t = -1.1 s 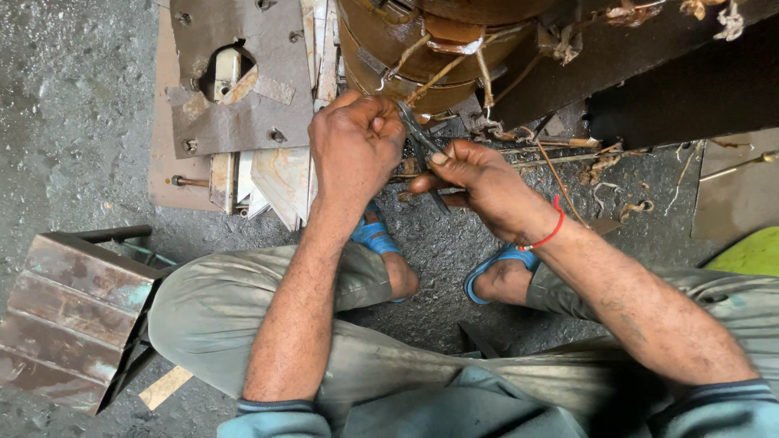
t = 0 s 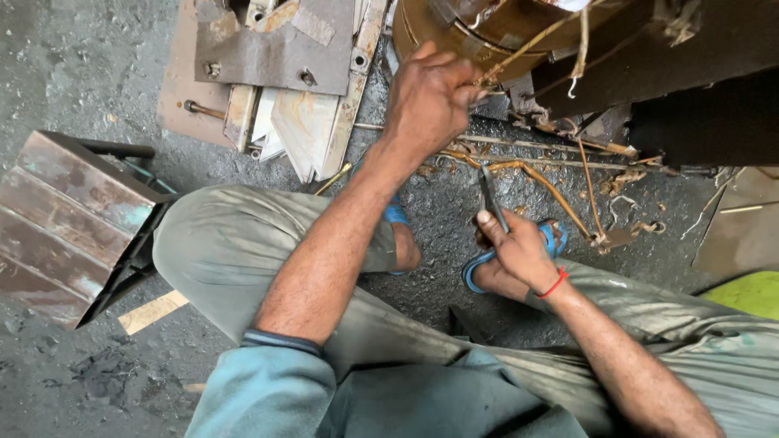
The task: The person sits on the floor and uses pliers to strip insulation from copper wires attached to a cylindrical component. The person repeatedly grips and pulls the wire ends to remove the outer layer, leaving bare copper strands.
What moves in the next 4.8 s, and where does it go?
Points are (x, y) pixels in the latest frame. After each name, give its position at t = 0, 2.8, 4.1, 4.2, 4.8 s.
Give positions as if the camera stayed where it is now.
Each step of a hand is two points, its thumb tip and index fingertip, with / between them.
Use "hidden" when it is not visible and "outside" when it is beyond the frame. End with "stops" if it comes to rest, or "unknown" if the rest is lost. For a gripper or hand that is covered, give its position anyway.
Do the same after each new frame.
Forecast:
black-handled cutting pliers: (491, 197) (463, 126) (462, 121) (461, 120) (468, 123)
brown insulated wire with hooked tip: (489, 12) hidden (515, 86) stops
left hand: (475, 86)/(478, 79) (477, 103)/(462, 92) (485, 100)/(489, 85) stops
right hand: (481, 216)/(481, 227) (470, 138)/(451, 158) (462, 136)/(437, 162) (459, 134)/(434, 156) (474, 135)/(442, 165)

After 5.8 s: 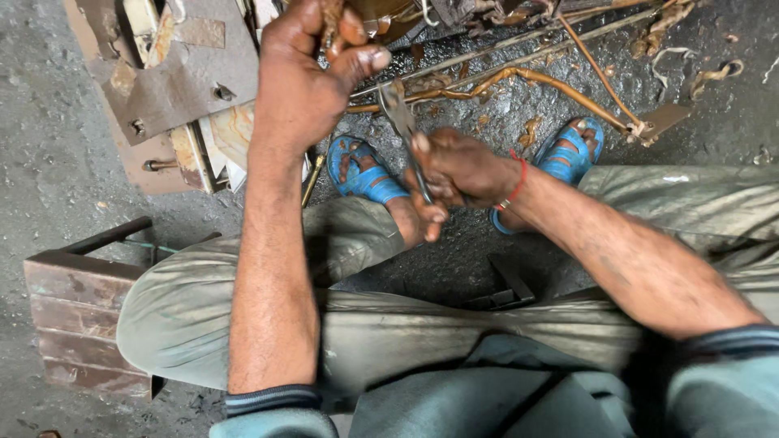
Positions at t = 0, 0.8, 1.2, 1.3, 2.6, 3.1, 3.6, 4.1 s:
black-handled cutting pliers: (405, 128) (418, 70) (422, 88) (422, 92) (492, 143) (460, 155) (436, 116) (436, 121)
long brown insulated wire: hidden hidden hidden hidden hidden outside (424, 3) (407, 25)
brown insulated wire with hooked tip: (331, 22) (372, 24) (371, 18) (366, 14) hidden hidden hidden hidden
left hand: (395, 59)/(365, 39) (362, 30)/(362, 26) (350, 57)/(355, 28) (357, 54)/(352, 31) (180, 8)/(235, 33) (385, 55)/(382, 34) (390, 56)/(405, 12) (390, 49)/(393, 8)
right hand: (422, 140)/(451, 182) (407, 110)/(428, 105) (426, 127)/(441, 141) (426, 131)/(445, 146) (489, 156)/(510, 162) (458, 168)/(482, 172) (462, 136)/(455, 171) (465, 135)/(474, 182)

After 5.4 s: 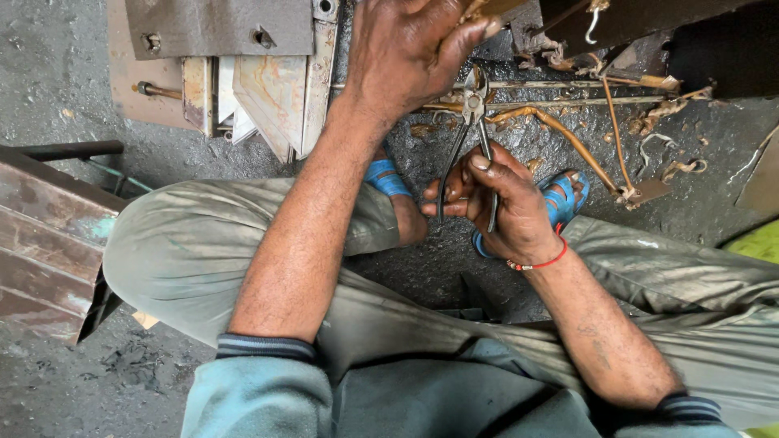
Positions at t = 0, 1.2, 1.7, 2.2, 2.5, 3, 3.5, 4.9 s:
black-handled cutting pliers: (472, 127) (532, 67) (493, 101) (505, 91) (539, 73) (514, 127) (495, 109) (501, 99)
long brown insulated wire: hidden (510, 0) outside outside outside outside outside outside
right hand: (482, 156)/(470, 174) (535, 106)/(544, 83) (525, 140)/(515, 173) (545, 119)/(533, 155) (556, 128)/(567, 136) (554, 158)/(531, 197) (537, 138)/(529, 177) (516, 140)/(517, 169)

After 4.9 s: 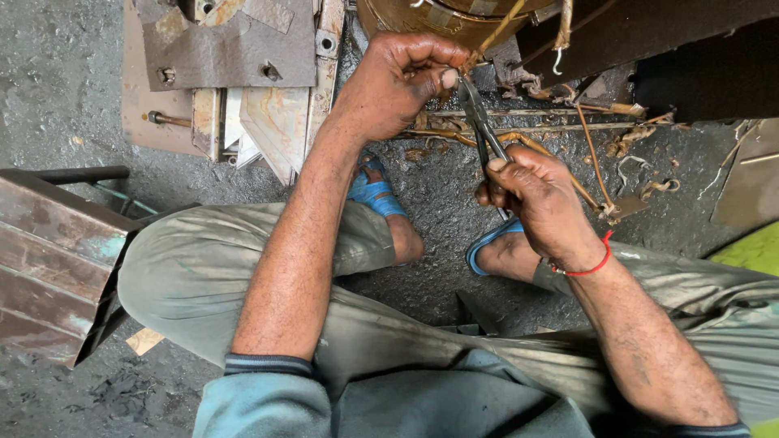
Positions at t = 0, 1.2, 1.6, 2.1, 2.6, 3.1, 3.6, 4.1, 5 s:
black-handled cutting pliers: (482, 128) (483, 131) (581, 154) (480, 229) (471, 246) (471, 235) (466, 226) (497, 194) (482, 203)
long brown insulated wire: (500, 28) (502, 29) (559, 63) (546, 35) stops
thin straight brown insulated wire: hidden hidden hidden (400, 69) (394, 95) (404, 62) (397, 70) stops
short bent brown wire: hidden hidden hidden (473, 69) (453, 69) (437, 69) (425, 69) (424, 74) (436, 68)
left hand: (452, 77)/(466, 58) (452, 78)/(467, 61) (450, 87)/(468, 67) (327, 91)/(336, 115) (380, 145)/(376, 164) (418, 95)/(419, 85) (416, 86)/(425, 74) (421, 87)/(415, 69) (428, 80)/(430, 74)
right hand: (498, 163)/(501, 188) (515, 152)/(514, 186) (560, 188)/(584, 204) (487, 256)/(507, 268) (476, 267)/(496, 267) (475, 257)/(492, 259) (474, 246)/(491, 250) (497, 216)/(514, 229) (482, 222)/(498, 233)

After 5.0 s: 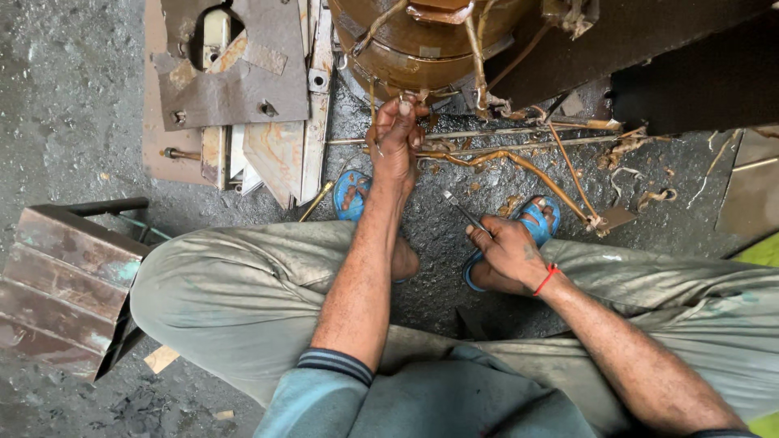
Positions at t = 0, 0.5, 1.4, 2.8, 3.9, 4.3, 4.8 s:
black-handled cutting pliers: (469, 215) (466, 202) (438, 151) (442, 127) (430, 125) (438, 118) (433, 113)
left hand: (408, 108)/(410, 102) (389, 104)/(408, 89) (371, 97)/(401, 102) (390, 97)/(400, 91) (393, 85)/(401, 85) (391, 94)/(399, 87) (395, 95)/(400, 88)
right hand: (470, 232)/(487, 243) (472, 224)/(479, 239) (464, 166)/(459, 180) (455, 144)/(465, 155) (431, 148)/(458, 150) (454, 127)/(459, 149) (454, 125)/(454, 143)

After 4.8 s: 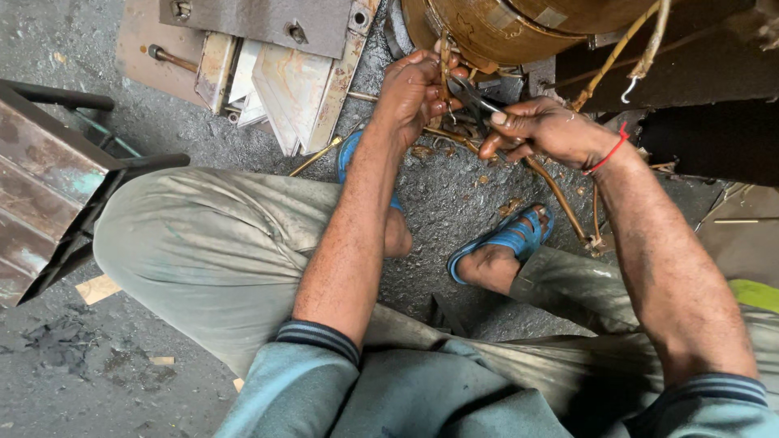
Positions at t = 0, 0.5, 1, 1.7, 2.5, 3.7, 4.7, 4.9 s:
black-handled cutting pliers: (476, 103) (475, 107) (472, 113) (420, 207) (480, 180) (472, 181) (464, 125) (464, 125)
short bent brown wire: (464, 77) (463, 83) (456, 92) (454, 76) (449, 74) (458, 75) (462, 86) (463, 86)
left hand: (438, 71)/(447, 65) (437, 71)/(448, 65) (435, 73)/(444, 68) (432, 87)/(443, 69) (446, 85)/(452, 82) (429, 100)/(442, 77) (441, 76)/(454, 80) (443, 75)/(458, 79)
right hand: (497, 123)/(487, 141) (491, 119)/(490, 144) (478, 135)/(494, 129) (416, 231)/(426, 236) (471, 201)/(481, 189) (482, 189)/(473, 204) (492, 133)/(480, 165) (490, 134)/(482, 169)

